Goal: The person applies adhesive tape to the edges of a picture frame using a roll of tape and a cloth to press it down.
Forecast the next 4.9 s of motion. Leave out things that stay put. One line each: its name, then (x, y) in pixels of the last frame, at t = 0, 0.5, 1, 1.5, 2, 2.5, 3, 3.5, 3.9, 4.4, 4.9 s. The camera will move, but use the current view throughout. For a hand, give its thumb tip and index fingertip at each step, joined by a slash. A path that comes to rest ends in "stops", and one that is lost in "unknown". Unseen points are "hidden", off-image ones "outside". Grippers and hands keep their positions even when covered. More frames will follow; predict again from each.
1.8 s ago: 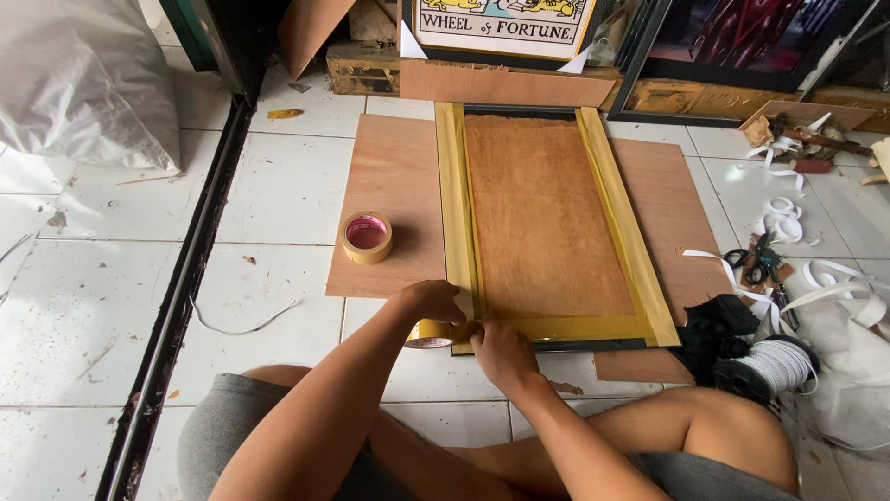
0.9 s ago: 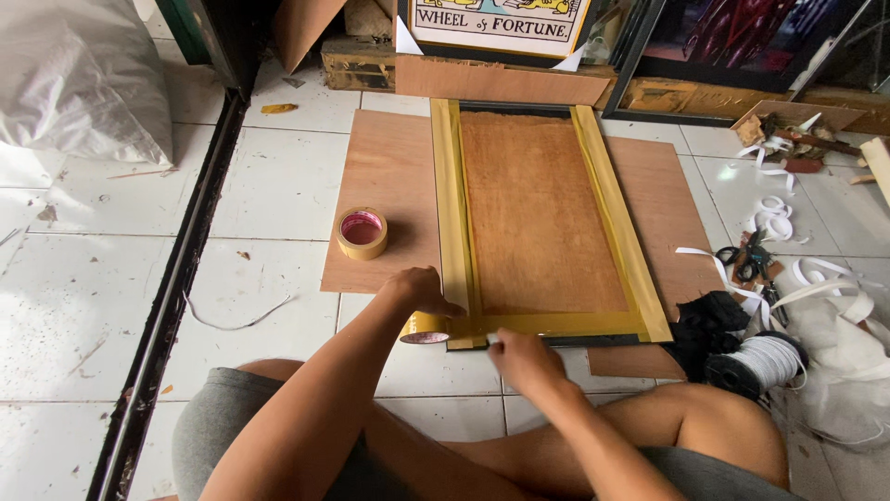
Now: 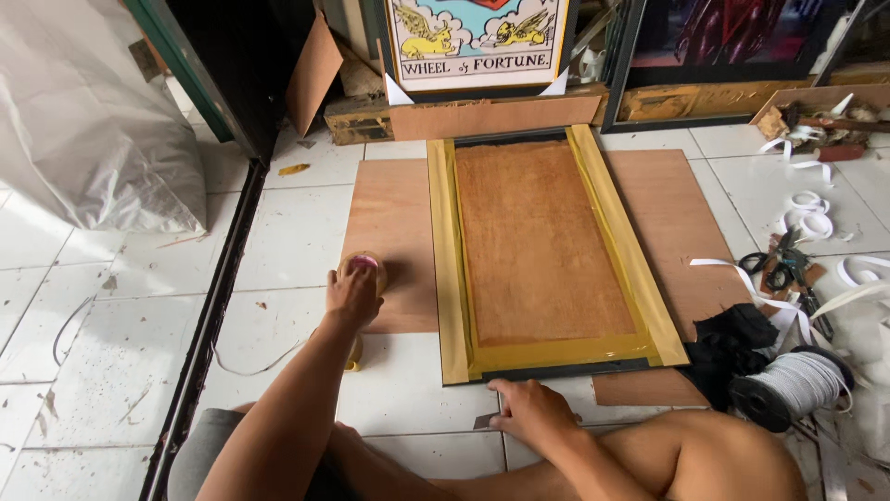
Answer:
beige tape roll with pink core: (363, 271) (488, 347) (502, 340) (431, 370) (419, 379) (410, 372) stops
black cloth: (729, 348) (729, 348) (729, 348) (729, 348) (729, 348) (729, 348) (729, 348) (729, 348) (729, 348) (745, 321) (743, 327)
left hand: (381, 300)/(372, 271) (469, 283)/(489, 322) (495, 372)/(492, 354) (454, 347)/(432, 347) (457, 366)/(421, 360) (447, 357)/(442, 344) (445, 359)/(441, 343) (444, 359)/(441, 343) (443, 358)/(440, 342) (444, 361)/(437, 345) (437, 357)/(437, 342)
right hand: (494, 422)/(489, 389) (465, 371)/(490, 306) (528, 345)/(532, 317) (654, 331)/(652, 323) (656, 345)/(662, 348) (657, 348)/(665, 347) (656, 348)/(665, 348) (654, 350)/(665, 347) (659, 344)/(675, 340) (698, 349)/(699, 316) (715, 359)/(692, 315)

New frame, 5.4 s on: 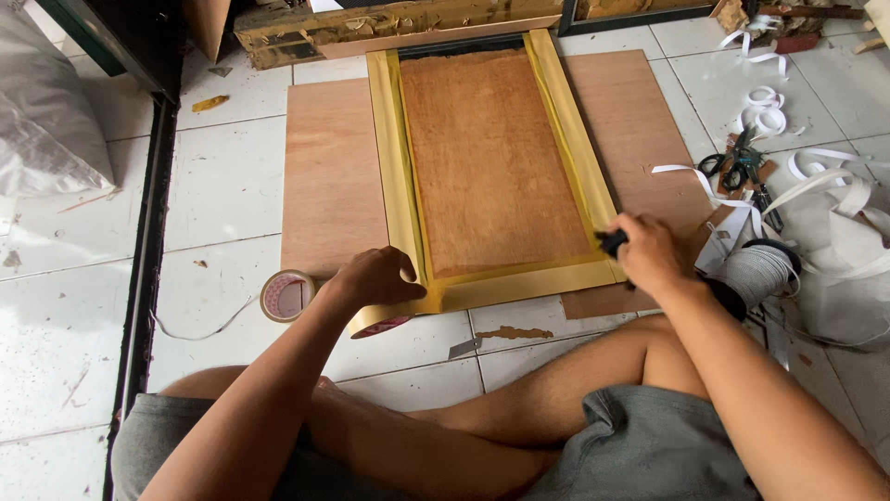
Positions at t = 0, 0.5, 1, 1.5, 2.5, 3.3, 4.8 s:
beige tape roll with pink core: (378, 319) (362, 317) (372, 310) (374, 309) (372, 311) (371, 311) (361, 305)
small metal cutter blade: (464, 348) (464, 348) (464, 348) (464, 348) (464, 348) (464, 348) (433, 288)
black cloth: (615, 245) (608, 273) (609, 272) (455, 298) (579, 267) (620, 272) (651, 292)
left hand: (425, 291)/(415, 277) (399, 309)/(387, 302) (397, 308)/(393, 294) (395, 306)/(388, 290) (391, 308)/(380, 287) stops
right hand: (622, 245)/(606, 231) (612, 265)/(608, 249) (613, 268)/(602, 241) (439, 325)/(432, 306) (581, 280)/(601, 256) (615, 289)/(612, 252) (423, 294)/(429, 306)

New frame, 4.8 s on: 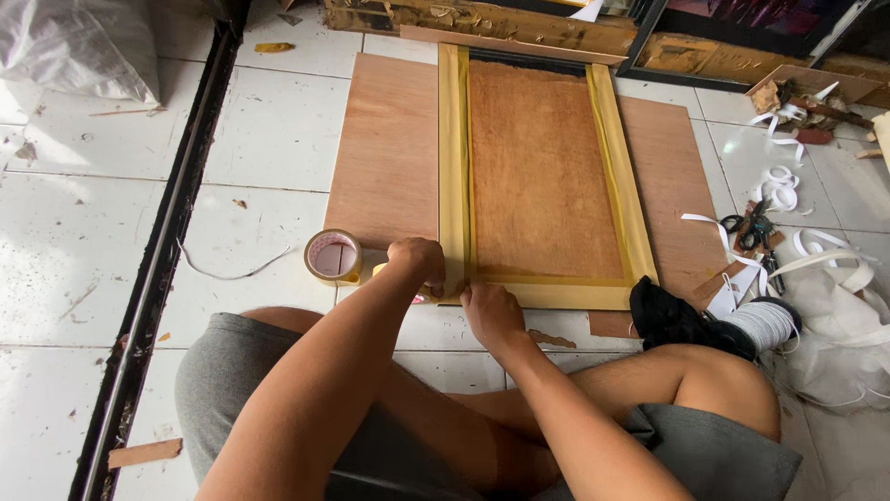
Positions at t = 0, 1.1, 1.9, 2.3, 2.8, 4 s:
picture frame with plywood backing: (540, 175) (540, 175) (544, 194) (561, 203) (578, 205) (671, 86)
beige tape roll with pink core: (403, 285) (430, 256) (386, 220) stops
small metal cutter blade: (466, 285) (492, 332) (542, 352) (542, 352) (542, 352) hidden
left hand: (439, 295)/(427, 269) (461, 249)/(463, 208) (484, 239)/(444, 237) (483, 191)/(484, 211) (481, 220)/(456, 227) (466, 127)/(445, 185)
right hand: (468, 287)/(469, 300) (501, 332)/(507, 341) (645, 239)/(658, 241) (691, 229)/(667, 259) (708, 248)/(708, 251) (675, 273)/(684, 262)

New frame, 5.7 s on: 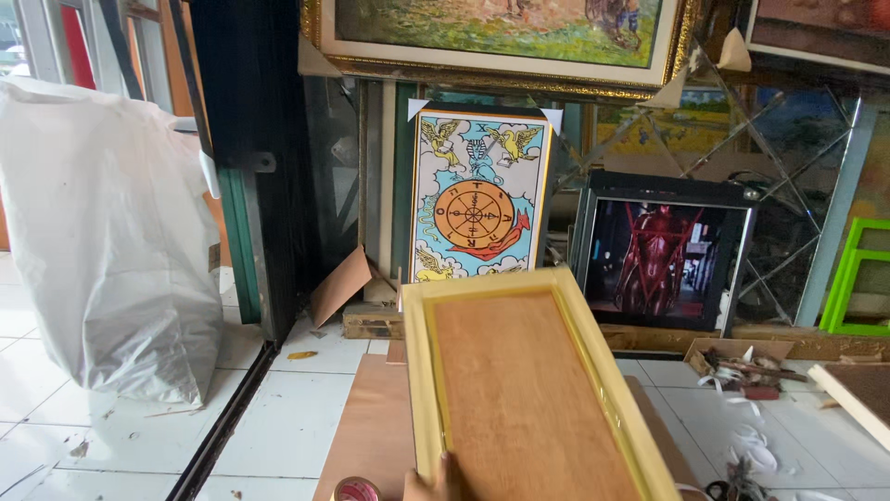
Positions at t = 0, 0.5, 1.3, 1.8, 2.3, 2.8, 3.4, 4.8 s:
picture frame with plywood backing: (526, 404) (515, 446) stops
beige tape roll with pink core: (355, 491) (355, 491) (357, 466) stops
left hand: (446, 446)/(425, 466) (446, 460)/(422, 470) (355, 492)/(361, 478) outside outside outside outside outside

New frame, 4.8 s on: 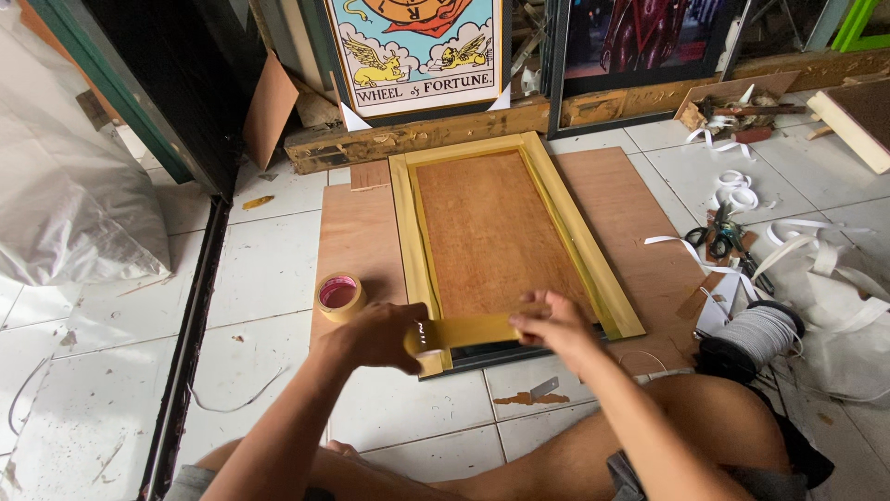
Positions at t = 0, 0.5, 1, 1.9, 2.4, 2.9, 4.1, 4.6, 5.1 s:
glossy yellow-brown packing tape roll: (406, 338) (364, 364) (375, 371) (380, 372) (385, 370) (389, 367) (397, 364) (397, 362) (406, 358)
black cloth: (804, 448) (804, 448) (804, 448) (804, 448) (730, 354) (684, 296) (454, 342) (579, 342) (658, 352)
left hand: (415, 373)/(425, 327) (392, 354)/(377, 356) (411, 359)/(389, 340) (410, 356)/(392, 344) (414, 353)/(410, 324) (421, 351)/(411, 325) (409, 348)/(407, 338) stops
right hand: (513, 322)/(523, 300) (600, 314)/(602, 292) (603, 321)/(606, 294) (601, 306)/(628, 304) (809, 447)/(808, 427) (682, 299)/(696, 284) (452, 360)/(441, 348) (586, 337)/(585, 321) (541, 380)/(521, 363)

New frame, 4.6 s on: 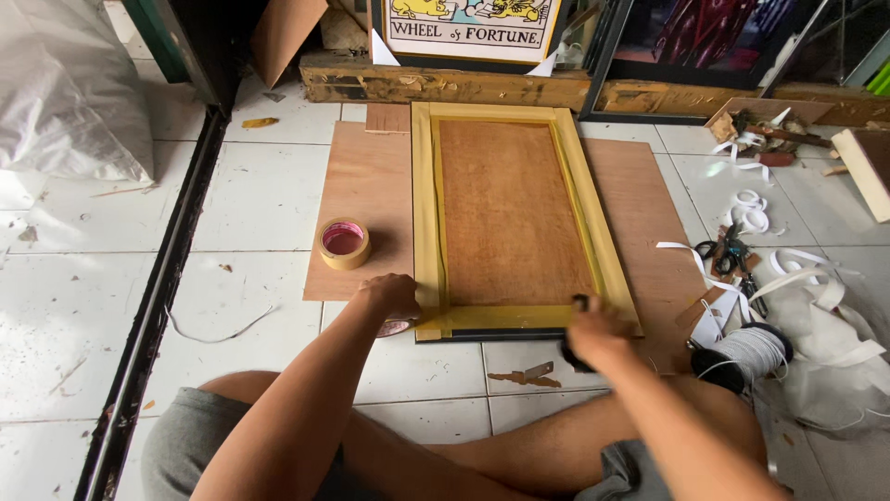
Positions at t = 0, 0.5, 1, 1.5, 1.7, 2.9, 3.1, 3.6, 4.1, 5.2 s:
glossy yellow-brown packing tape roll: (392, 323) (400, 320) (413, 315) (411, 316) (410, 316) (316, 316) (310, 320) stops
beige tape roll with pink core: (343, 244) (343, 244) (343, 244) (343, 244) (343, 244) (343, 244) (350, 239) (370, 224) (405, 180) (449, 301)
small metal cutter blade: (540, 370) (540, 370) (507, 347) (442, 311) (438, 310) (492, 412) (492, 412) hidden hidden hidden
black cloth: (578, 334) (657, 358) (657, 358) (657, 358) (657, 358) (657, 358) (657, 358) (657, 358) hidden hidden
left hand: (412, 314)/(411, 297) (413, 312)/(408, 298) (415, 308)/(413, 299) (414, 308)/(412, 299) (412, 308)/(411, 299) (355, 323)/(327, 319) (341, 259)/(332, 227) (364, 237)/(357, 220) (413, 214)/(405, 182) (450, 330)/(455, 294)
right hand: (585, 330)/(585, 314) (545, 368)/(526, 347) (505, 359)/(510, 356) (441, 311)/(452, 325) (438, 310)/(450, 325) (490, 395)/(493, 380) (494, 359)/(497, 379) (451, 411)/(437, 365) (462, 306)/(466, 290) (495, 297)/(490, 291)

